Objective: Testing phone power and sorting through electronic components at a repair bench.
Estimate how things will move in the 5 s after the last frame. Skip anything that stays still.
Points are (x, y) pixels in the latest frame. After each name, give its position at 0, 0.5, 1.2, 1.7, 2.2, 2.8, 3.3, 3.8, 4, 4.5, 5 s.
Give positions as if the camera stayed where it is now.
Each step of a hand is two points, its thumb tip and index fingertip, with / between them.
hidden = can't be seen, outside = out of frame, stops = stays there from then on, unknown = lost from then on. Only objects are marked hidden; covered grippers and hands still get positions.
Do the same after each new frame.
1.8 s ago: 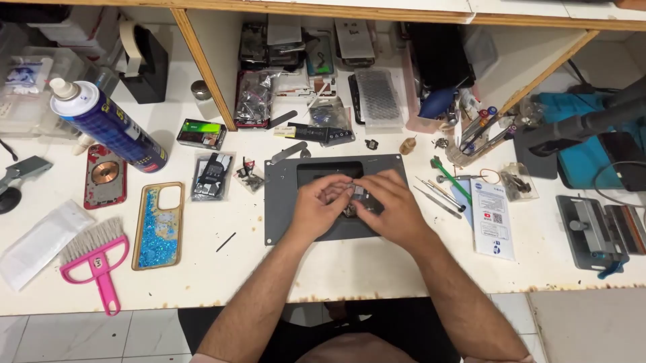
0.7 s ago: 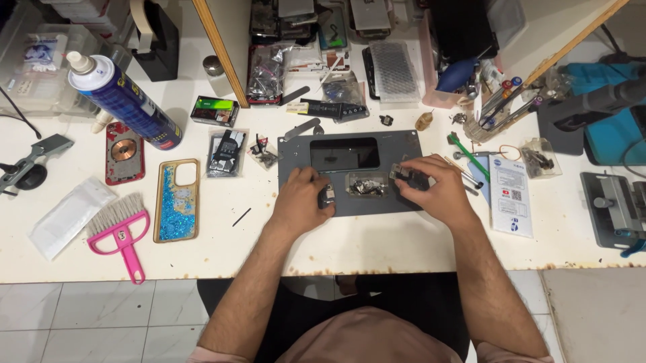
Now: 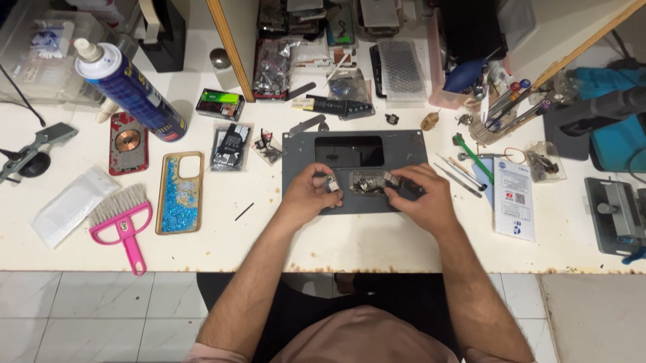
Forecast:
black and silver phone module: (399, 183) (371, 184) (368, 190) (370, 187) (365, 191) (329, 190) (332, 194) hidden hidden hidden hidden
small silver and black phone component: (331, 184) (343, 186) (352, 185) (354, 184) (354, 184) hidden hidden hidden hidden hidden hidden
shallow clear tray of small parts: (367, 184) (367, 184) (367, 184) (367, 184) (367, 184) (367, 184) (367, 184) (379, 194) (379, 195) (372, 194) (373, 193)
left hand: (339, 200)/(332, 178) (338, 190)/(341, 173) (344, 193)/(348, 176) (347, 192)/(351, 174) (357, 191)/(353, 174) (329, 196)/(324, 181) (330, 193)/(326, 182) (364, 222)/(359, 172) (363, 213)/(363, 182) (362, 210)/(365, 173) (361, 209)/(364, 172)
right hand: (387, 191)/(392, 172) (362, 192)/(368, 174) (356, 193)/(362, 176) (359, 191)/(365, 174) (353, 198)/(358, 177) (437, 175)/(445, 163) (390, 200)/(386, 191) (397, 206)/(393, 203) (390, 211)/(392, 205) (389, 200)/(369, 193) (391, 189)/(387, 182)

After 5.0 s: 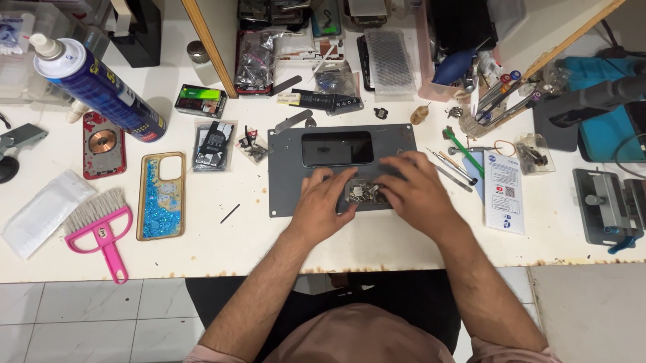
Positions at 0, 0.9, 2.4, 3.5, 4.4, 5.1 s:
clear plastic box of metal parts and flex cable: (550, 80) (550, 80) (550, 80) (555, 80) (588, 107) (386, 182)
left hand: (353, 208)/(355, 170) (353, 208)/(354, 169) (362, 205)/(356, 178) (353, 196)/(349, 183) (354, 197)/(353, 187) (375, 191)/(366, 180)
right hand: (383, 186)/(379, 179) (374, 196)/(377, 184) (529, 167)/(560, 152) (521, 109)/(527, 101) (583, 130)/(582, 129) (376, 217)/(375, 212)

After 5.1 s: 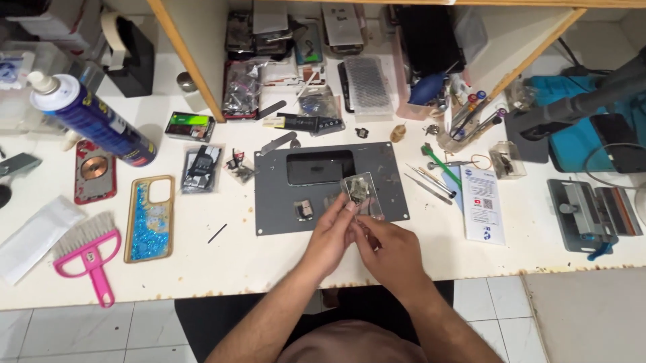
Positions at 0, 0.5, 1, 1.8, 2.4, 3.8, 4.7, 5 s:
clear plastic box of metal parts and flex cable: (360, 193) (353, 204) (357, 212) (352, 214) (350, 213) (333, 207) (338, 207) (312, 191)
small square metal component: hidden hidden (358, 205) (370, 195) (388, 182) (352, 174) (344, 196) hidden
left hand: (353, 202)/(346, 193) (342, 212)/(343, 197) (346, 217)/(347, 200) (342, 213)/(349, 196) (339, 216)/(349, 198) (323, 207)/(328, 192) (328, 207)/(336, 193) (298, 197)/(306, 181)
right hand: (355, 227)/(354, 222) (368, 205)/(368, 194) (358, 221)/(364, 198) (367, 212)/(379, 183) (397, 195)/(381, 181) (350, 188)/(355, 161) (345, 209)/(343, 181) (372, 183)/(373, 161)

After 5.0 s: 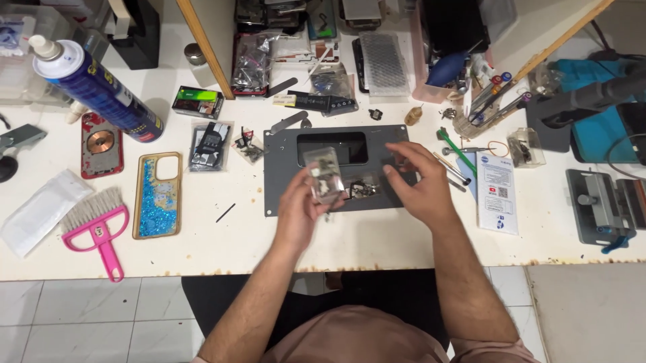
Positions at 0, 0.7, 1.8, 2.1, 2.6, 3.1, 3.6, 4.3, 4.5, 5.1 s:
shallow clear tray of small parts: (362, 188) (362, 188) (362, 188) (362, 188) (382, 185) (550, 134) (546, 86) (554, 79) (554, 79) hidden
clear plastic box of dark parts: (525, 149) (525, 149) (525, 149) (525, 149) (525, 149) (525, 149) (525, 145) (525, 139) (519, 132) (544, 92)
clear plastic box of metal parts and flex cable: (325, 175) (278, 178) (316, 191) (313, 184) (320, 186) stops
left hand: (308, 181)/(317, 165) (263, 187)/(270, 171) (299, 191)/(308, 179) (315, 193)/(309, 178) (321, 197)/(312, 181) stops
right hand: (386, 169)/(388, 145) (316, 211)/(312, 182) (310, 211)/(307, 178) (359, 186)/(352, 160) (377, 201)/(391, 173) (546, 150)/(563, 141) (512, 118)/(527, 109) (520, 153)/(542, 167) (511, 139)/(530, 156) (521, 105)/(542, 113)

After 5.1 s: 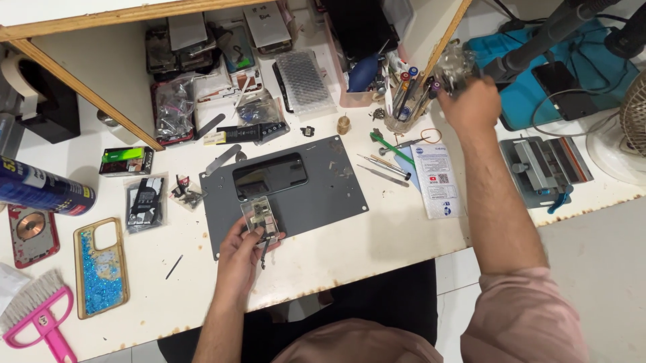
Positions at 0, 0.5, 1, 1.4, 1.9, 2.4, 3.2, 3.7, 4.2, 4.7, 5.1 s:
clear plastic box of metal parts and flex cable: (259, 219) (259, 218) (309, 202) (333, 202) (442, 142) (448, 118) hidden hidden hidden hidden hidden
flat black rectangular case: (362, 27) (362, 27) (362, 27) (362, 27) (362, 27) (362, 27) (362, 27) (362, 27) (350, 17) (343, 15) (335, 16)
left hand: (260, 229)/(256, 210) (259, 231)/(255, 215) (314, 213)/(304, 195) (334, 213)/(326, 198) (317, 242)/(315, 237) (255, 261)/(253, 254) (250, 265)/(246, 259) stops
right hand: (439, 90)/(461, 93) (440, 88)/(447, 74) (366, 222)/(350, 188) (334, 233)/(339, 198) (435, 157)/(454, 140) (432, 138)/(465, 103) (391, 122)/(411, 112) (368, 59)/(360, 43) (335, 45)/(365, 44) (323, 43)/outside (319, 39)/outside

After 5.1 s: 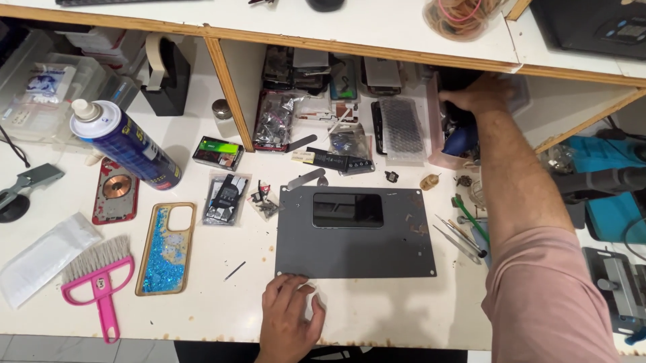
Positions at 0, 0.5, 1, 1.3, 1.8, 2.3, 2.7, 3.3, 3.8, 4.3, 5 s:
flat black rectangular case: (457, 81) (437, 80) (414, 77) (405, 77) (386, 70) (397, 70) stops
blue rubber air blower: (460, 141) (460, 141) (460, 141) (460, 141) (460, 141) (460, 141) (464, 121) (500, 96) (509, 93) (491, 77) (458, 139)
right hand: (436, 97)/(496, 72) (414, 82)/(437, 46) (395, 72)/(409, 39) (385, 75)/(396, 41) (396, 86)/(408, 47) (477, 150)/(481, 143) (493, 125)/(470, 112) (485, 104)/(505, 92) (496, 102)/(519, 97) (478, 87)/(495, 70) (495, 107)/(497, 98)

